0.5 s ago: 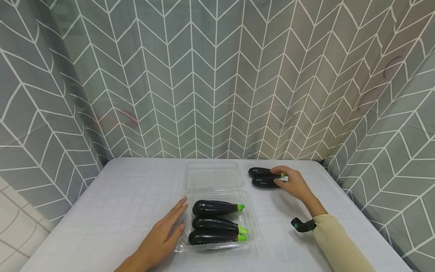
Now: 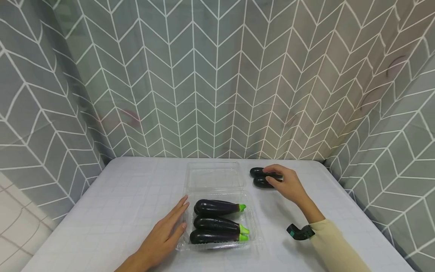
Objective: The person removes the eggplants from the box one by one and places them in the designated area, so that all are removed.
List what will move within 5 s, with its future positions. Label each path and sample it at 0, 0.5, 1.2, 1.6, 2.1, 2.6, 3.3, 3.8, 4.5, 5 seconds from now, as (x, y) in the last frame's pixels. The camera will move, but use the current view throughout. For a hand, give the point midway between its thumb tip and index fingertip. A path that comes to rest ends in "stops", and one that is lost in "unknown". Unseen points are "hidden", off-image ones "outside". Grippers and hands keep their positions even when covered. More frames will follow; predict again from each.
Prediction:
dark purple eggplant with green stem: (219, 207) (219, 207) (219, 207) (219, 207) (219, 207) (218, 207) (219, 205) (219, 202) (223, 198) (225, 196)
right hand: (264, 176) (250, 185) (236, 197) (231, 203) (228, 210) (225, 211) (224, 206) (226, 203) (229, 201) (232, 198)

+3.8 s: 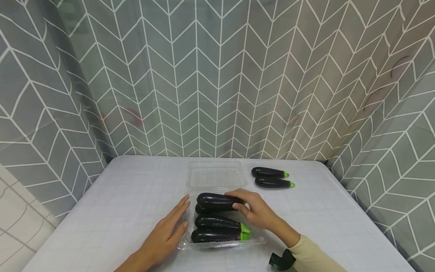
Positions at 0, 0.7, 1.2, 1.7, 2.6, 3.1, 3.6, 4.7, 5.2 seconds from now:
dark purple eggplant with green stem: (221, 201) (225, 197) (227, 196) (232, 191) (243, 191) (249, 189) (257, 186) (274, 183) (278, 185)
right hand: (228, 203) (231, 201) (233, 198) (239, 194) (250, 193) (256, 191) (263, 188) (280, 185) (284, 186)

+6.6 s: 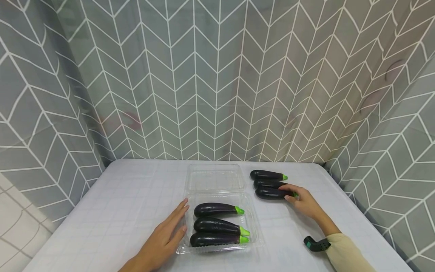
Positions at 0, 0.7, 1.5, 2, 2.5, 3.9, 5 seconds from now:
right hand: (283, 194) (284, 194) (285, 192) (277, 186) (263, 186) (225, 208) (221, 214)

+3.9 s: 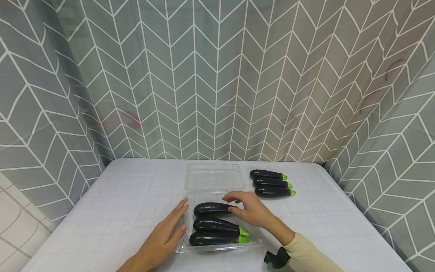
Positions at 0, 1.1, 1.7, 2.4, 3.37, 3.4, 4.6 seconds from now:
dark purple eggplant with green stem: (217, 209) (218, 210) (218, 209) (218, 203) (233, 186) (234, 186) (264, 183)
right hand: (224, 207) (221, 214) (221, 212) (222, 205) (239, 188) (240, 188) (270, 184)

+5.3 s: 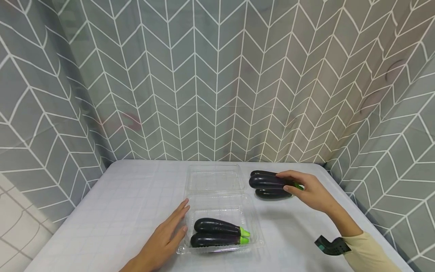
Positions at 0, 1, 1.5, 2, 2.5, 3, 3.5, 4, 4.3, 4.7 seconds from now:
dark purple eggplant with green stem: (275, 183) (279, 187) (280, 191) (281, 193) (280, 199) (280, 203) stops
right hand: (281, 183) (286, 188) (287, 191) (287, 195) (286, 200) (285, 204) (286, 202) (276, 196) (266, 196) (249, 204)

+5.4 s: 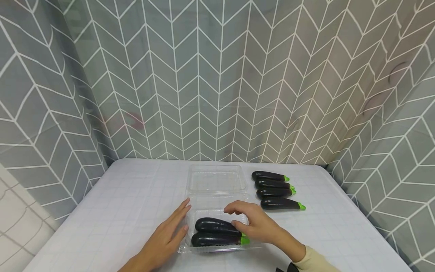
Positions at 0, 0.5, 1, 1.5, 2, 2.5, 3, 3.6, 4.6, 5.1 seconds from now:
dark purple eggplant with green stem: (222, 226) (222, 226) (222, 225) (222, 224) (222, 223) (222, 221) (225, 215) (229, 210) (239, 208) (247, 208)
right hand: (227, 220) (222, 229) (221, 229) (220, 227) (219, 225) (220, 225) (224, 219) (230, 213) (239, 210) (248, 211)

